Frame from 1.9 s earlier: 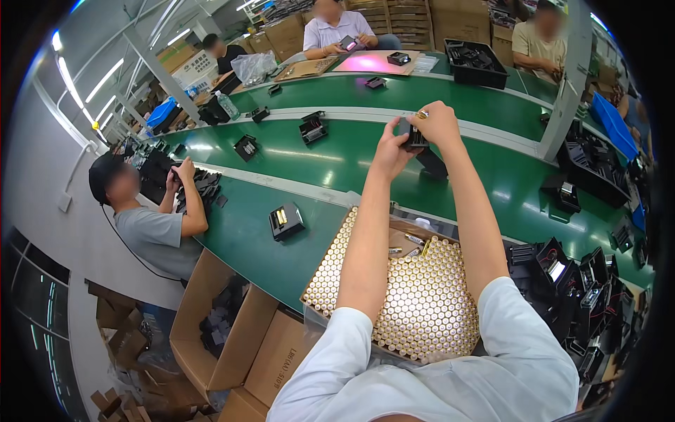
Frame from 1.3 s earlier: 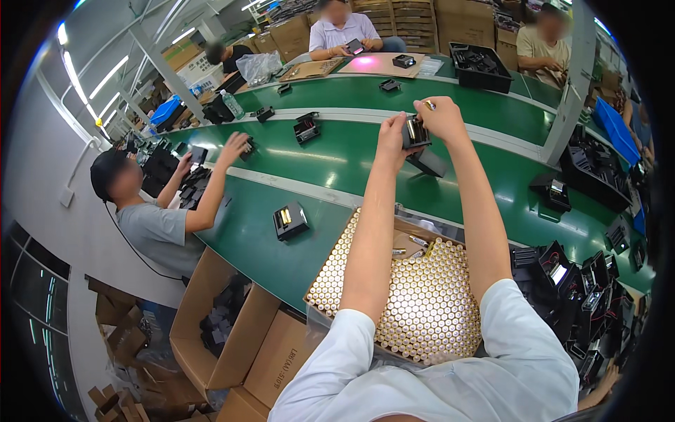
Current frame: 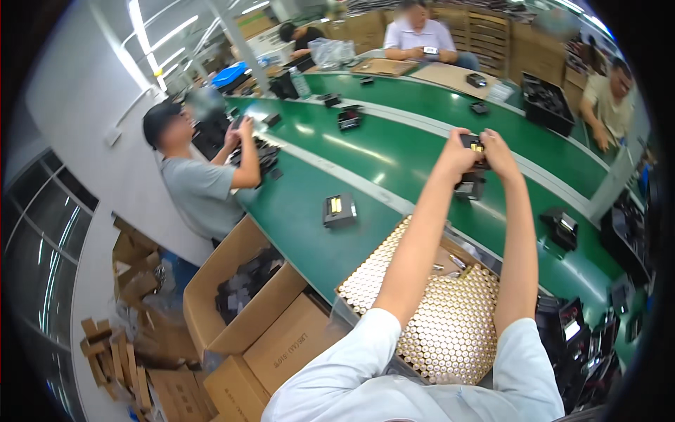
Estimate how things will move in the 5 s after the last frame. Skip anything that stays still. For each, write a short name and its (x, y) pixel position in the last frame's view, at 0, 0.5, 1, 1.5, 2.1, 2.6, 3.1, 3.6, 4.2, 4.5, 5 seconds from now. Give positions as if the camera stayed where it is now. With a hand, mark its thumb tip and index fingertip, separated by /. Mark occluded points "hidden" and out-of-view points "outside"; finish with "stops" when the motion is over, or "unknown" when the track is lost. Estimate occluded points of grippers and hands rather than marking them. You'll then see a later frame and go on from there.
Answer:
black plastic battery housing: (471, 164) (467, 173) (464, 176) (445, 183) (426, 181) (373, 154) stops
black plastic battery housing: (560, 229) (560, 229) (560, 229) (560, 229) (560, 229) (560, 229) (560, 229) (492, 195) (451, 179) (449, 171) (459, 177)
handful of gold and silver batteries: hidden hidden hidden hidden hidden hidden hidden hidden (459, 187) (460, 153) (463, 175)
left hand: (480, 156)/(468, 133) (465, 148)/(453, 143) (453, 153)/(446, 139) (431, 154)/(425, 142) (431, 148)/(429, 143) (477, 167)/(483, 148) (469, 177)/(472, 161) (465, 181)/(465, 169) (439, 172)/(432, 156) (433, 165)/(425, 148) outside/(551, 413)
right hand: (480, 133)/(478, 133) (472, 152)/(469, 146) (467, 173)/(465, 165) (451, 176)/(453, 171) (432, 256)/(432, 244) (422, 261)/(420, 247) (422, 262)/(417, 247) (434, 255)/(432, 252) (454, 192)/(462, 207) (460, 154)/(454, 168) (455, 174)/(451, 185)

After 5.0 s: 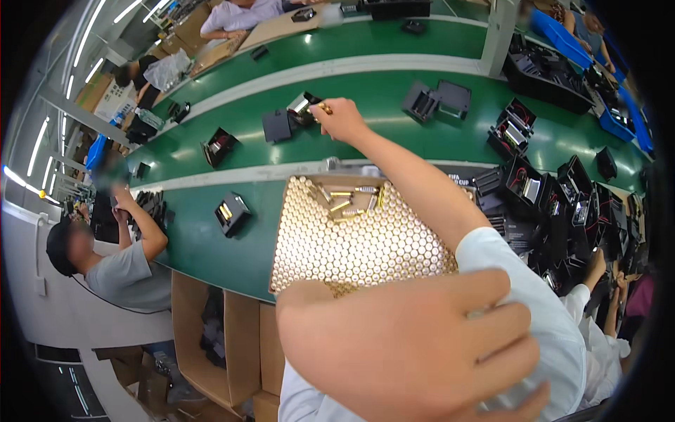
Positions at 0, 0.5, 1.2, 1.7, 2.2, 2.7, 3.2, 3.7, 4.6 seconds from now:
black plastic battery housing: (437, 101) (437, 101) (389, 99) (343, 99) (325, 101) (319, 110) (314, 110) (314, 120) (268, 117)
handful of gold and silver batteries: (324, 109) (328, 109) (335, 102) (340, 97) (338, 94) (335, 92) (339, 77) hidden hidden
left hand: (500, 379)/(554, 334) (395, 316)/(429, 314) (369, 100)/(365, 91) (324, 78)/(327, 76) (321, 75)/(319, 77) (337, 77)/(321, 74) (342, 91)/(322, 78) (315, 108)/(299, 100) (320, 111)/(319, 99)
right hand: (315, 112)/(318, 124) (318, 113)/(323, 121) (321, 148)/(326, 149) (331, 91)/(351, 101) (332, 94)/(346, 92) (343, 66)/(351, 65) (336, 65)/(355, 74) (335, 99)/(344, 113) (323, 120)/(318, 116)

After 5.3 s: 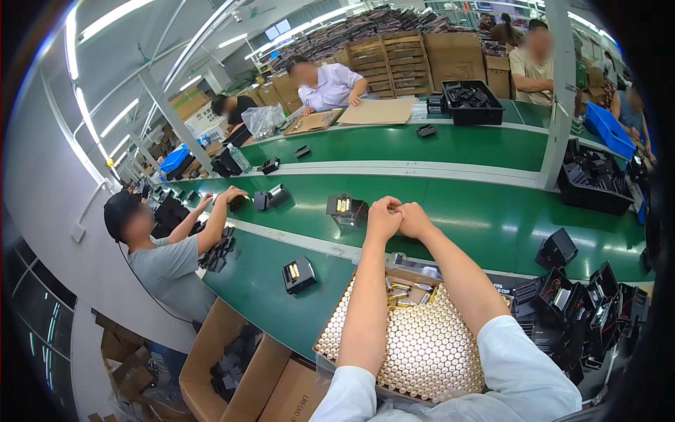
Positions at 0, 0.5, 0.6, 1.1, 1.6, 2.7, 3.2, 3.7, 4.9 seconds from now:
black plastic battery housing: (556, 249) (556, 249) (556, 249) (556, 249) (556, 249) (433, 254) (396, 232) (394, 234) (389, 241)
left hand: (398, 213)/(398, 208) (397, 215)/(398, 209) (398, 215)/(398, 209) (395, 215)/(396, 208) (397, 207)/(401, 203) (422, 219)/(425, 209) (403, 200)/(399, 203) (398, 198)/(397, 199) (402, 209)/(402, 188)
right hand: (393, 220)/(396, 219) (395, 221)/(395, 221) (395, 222)/(396, 222) (395, 222)/(396, 223) (404, 215)/(405, 213) (437, 216)/(434, 214) (405, 284)/(413, 276) (402, 291)/(409, 285) (404, 199)/(412, 206)

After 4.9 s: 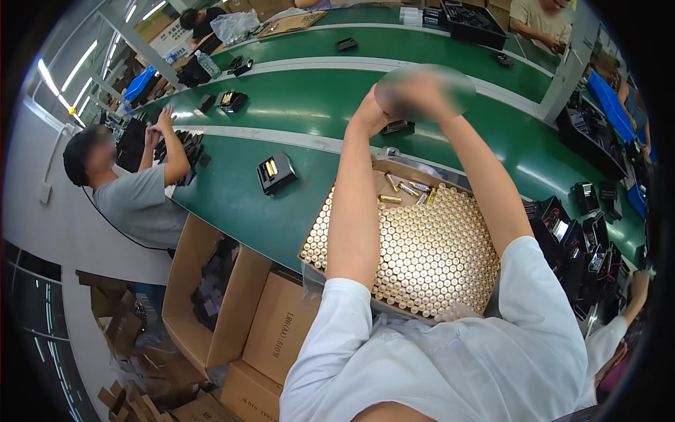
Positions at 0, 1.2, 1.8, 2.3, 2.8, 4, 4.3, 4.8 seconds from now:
black plastic battery housing: (395, 121) (383, 95) (385, 87) (397, 90) (402, 89) (391, 112) (338, 122) (320, 125)
left hand: (393, 104)/(393, 83) (362, 87)/(359, 85) (372, 90)/(357, 80) (383, 103)/(364, 80) (388, 103)/(376, 80) (363, 94)/(352, 84) (366, 92)/(359, 84) (357, 94)/(356, 88)
right hand: (396, 93)/(405, 101) (383, 110)/(377, 103) (388, 105)/(382, 93) (393, 95)/(391, 91) (392, 94)/(397, 104) (335, 177)/(319, 163) (346, 176)/(337, 162) (398, 149)/(391, 140)

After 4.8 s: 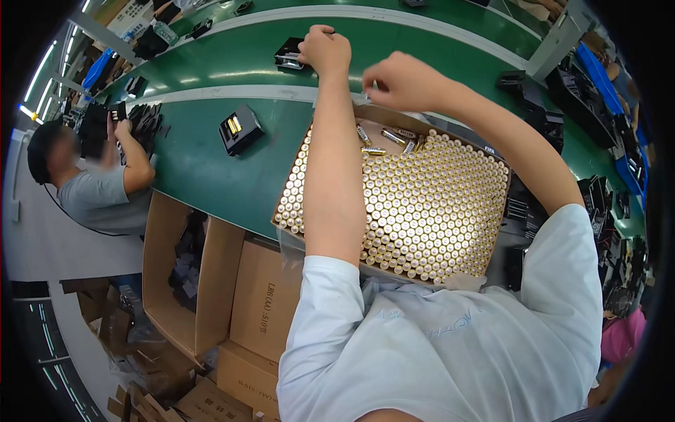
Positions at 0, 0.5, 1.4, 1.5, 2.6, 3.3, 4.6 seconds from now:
black plastic battery housing: (294, 55) (173, 55) stops
black plastic battery housing: (521, 91) (521, 91) (521, 91) (521, 91) (440, 29) (372, 19) (347, 42)
left hand: (333, 38)/(332, 32) (345, 39)/(347, 39) (339, 33)/(342, 31) (343, 33)/(347, 31) (399, 37)/(397, 37) (366, 11)/(368, 11) (351, 34)/(337, 18)
right hand: (383, 92)/(374, 83) (383, 172)/(390, 164) (366, 152)/(377, 149) (365, 152)/(377, 150) (366, 131)/(373, 133) (371, 19)/(388, 28) (375, 23)/(388, 39)

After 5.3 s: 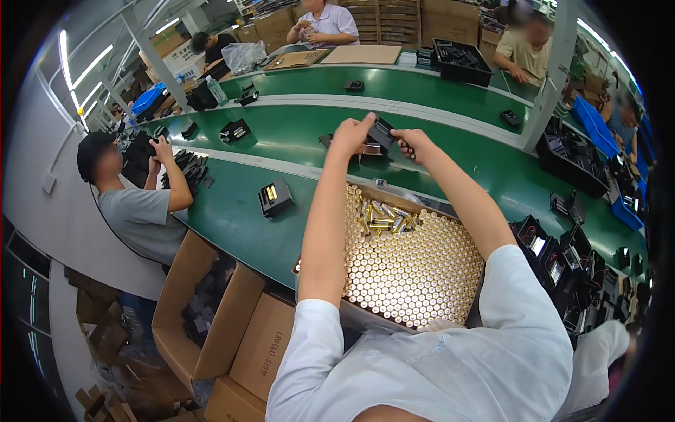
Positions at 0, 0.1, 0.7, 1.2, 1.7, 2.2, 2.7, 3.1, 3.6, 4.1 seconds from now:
black plastic battery housing: (377, 138) (371, 144) (360, 152) (410, 159) (381, 156) (367, 142) (361, 143) (361, 139) (367, 139) (368, 143)
handful of gold and silver batteries: (407, 150) (397, 159) hidden hidden hidden hidden hidden hidden hidden (366, 121)
left hand: (367, 125)/(358, 131) (367, 131)/(355, 129) (352, 132)/(354, 127) (339, 131)/(346, 133) (333, 142)/(326, 138) (361, 148)/(341, 133) (364, 150)/(341, 131) (363, 150)/(345, 127) (375, 154)/(353, 125) (361, 151)/(346, 129)
right hand: (391, 135)/(394, 145) (385, 139)/(386, 149) (369, 132)/(376, 126) (353, 144)/(356, 145) (343, 151)/(343, 147) (371, 134)/(350, 123) (365, 136)/(363, 132) (363, 141)/(373, 146) (371, 145)/(379, 148) (363, 129)/(363, 126)

